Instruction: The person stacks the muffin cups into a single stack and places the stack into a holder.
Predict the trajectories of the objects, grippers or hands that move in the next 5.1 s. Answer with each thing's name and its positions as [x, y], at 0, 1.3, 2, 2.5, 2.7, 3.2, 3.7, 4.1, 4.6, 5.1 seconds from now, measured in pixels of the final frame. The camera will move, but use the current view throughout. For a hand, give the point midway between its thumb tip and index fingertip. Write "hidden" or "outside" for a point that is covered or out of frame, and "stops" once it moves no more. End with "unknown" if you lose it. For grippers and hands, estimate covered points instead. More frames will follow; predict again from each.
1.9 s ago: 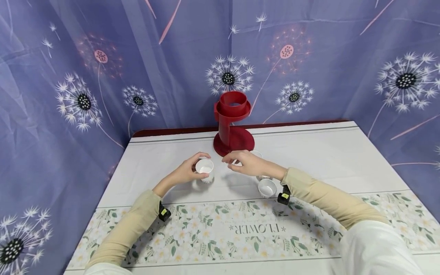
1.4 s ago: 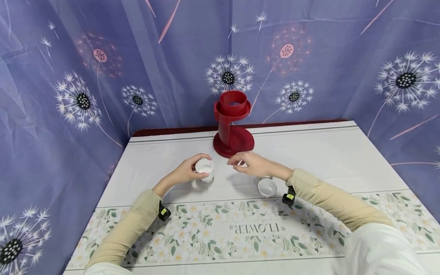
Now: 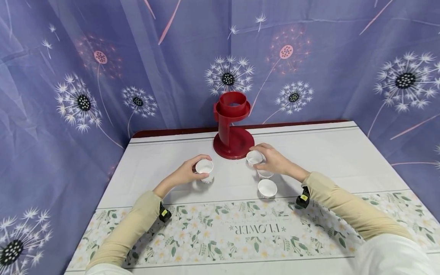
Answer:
white paper muffin cup: [254, 160] [250, 159] [242, 158] [238, 158] [237, 159] [234, 159] [231, 160] [228, 159] [222, 159] [212, 160]
right hand: [254, 157] [252, 158] [243, 157] [239, 158] [238, 158] [235, 158] [232, 158] [229, 158] [224, 157] [213, 160]

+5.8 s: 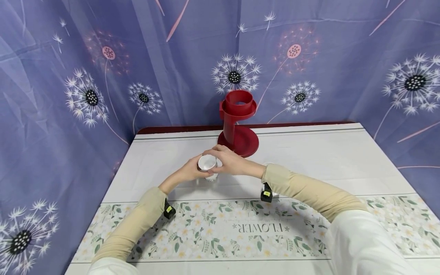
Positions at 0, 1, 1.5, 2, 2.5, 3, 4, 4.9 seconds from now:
white paper muffin cup: [270, 173] [270, 173] [270, 173] [270, 173] [270, 173] [270, 173] [269, 170] [257, 160]
right hand: [208, 164] [212, 164] [221, 160] [234, 157] [249, 160] [266, 161] [270, 169] [256, 160]

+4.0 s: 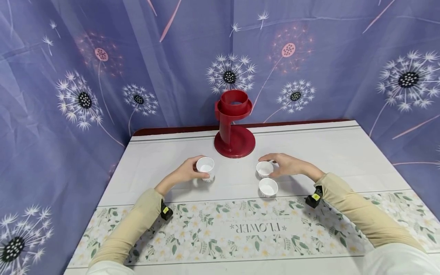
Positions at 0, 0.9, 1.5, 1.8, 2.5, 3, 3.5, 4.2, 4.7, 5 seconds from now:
white paper muffin cup: [265, 170] [252, 160] [242, 159] [235, 157] [218, 155] [210, 159] [204, 162] stops
right hand: [266, 168] [252, 159] [243, 158] [236, 156] [219, 154] [211, 159] [205, 162] [215, 162] [228, 159] [237, 165]

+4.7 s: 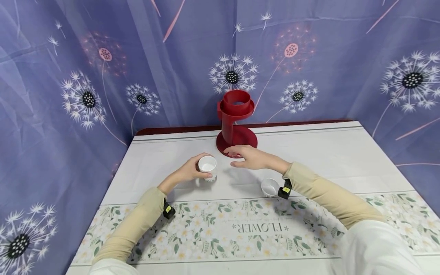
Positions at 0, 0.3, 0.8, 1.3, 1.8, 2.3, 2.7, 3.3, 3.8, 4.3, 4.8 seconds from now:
white paper muffin cup: [270, 187] [270, 187] [270, 187] [270, 187] [270, 187] [271, 188] [268, 186] [262, 179] [257, 174] [251, 167] [248, 166]
right hand: [230, 159] [239, 165] [250, 172] [257, 179] [265, 187] [269, 190] [268, 189] [261, 178] [255, 173] [249, 168] [246, 166]

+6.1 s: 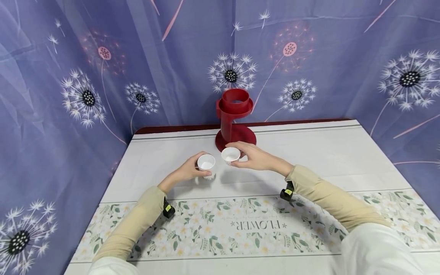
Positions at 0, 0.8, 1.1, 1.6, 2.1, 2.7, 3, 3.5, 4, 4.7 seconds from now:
white paper muffin cup: [231, 156] [223, 154] [221, 154] [214, 155] [209, 157] [205, 160] stops
right hand: [230, 156] [223, 155] [221, 154] [215, 155] [210, 157] [205, 160] [206, 162] [206, 163] [211, 163] [212, 169]

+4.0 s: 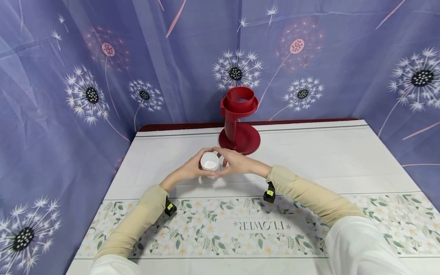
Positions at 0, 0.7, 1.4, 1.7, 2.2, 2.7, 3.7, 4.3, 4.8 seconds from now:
stack of white muffin cups: [211, 168] [211, 167] [211, 166] [213, 165] [218, 163] [221, 162] [229, 156] [235, 151] [238, 149]
white paper muffin cup: [210, 162] [209, 162] [209, 161] [212, 160] [217, 157] [220, 157] [228, 151] [235, 146] [238, 143]
left hand: [216, 161] [214, 161] [215, 161] [216, 160] [221, 158] [224, 157] [233, 152] [239, 146] [242, 142]
right hand: [215, 163] [216, 168] [215, 167] [217, 166] [222, 165] [225, 165] [233, 159] [239, 153] [242, 151]

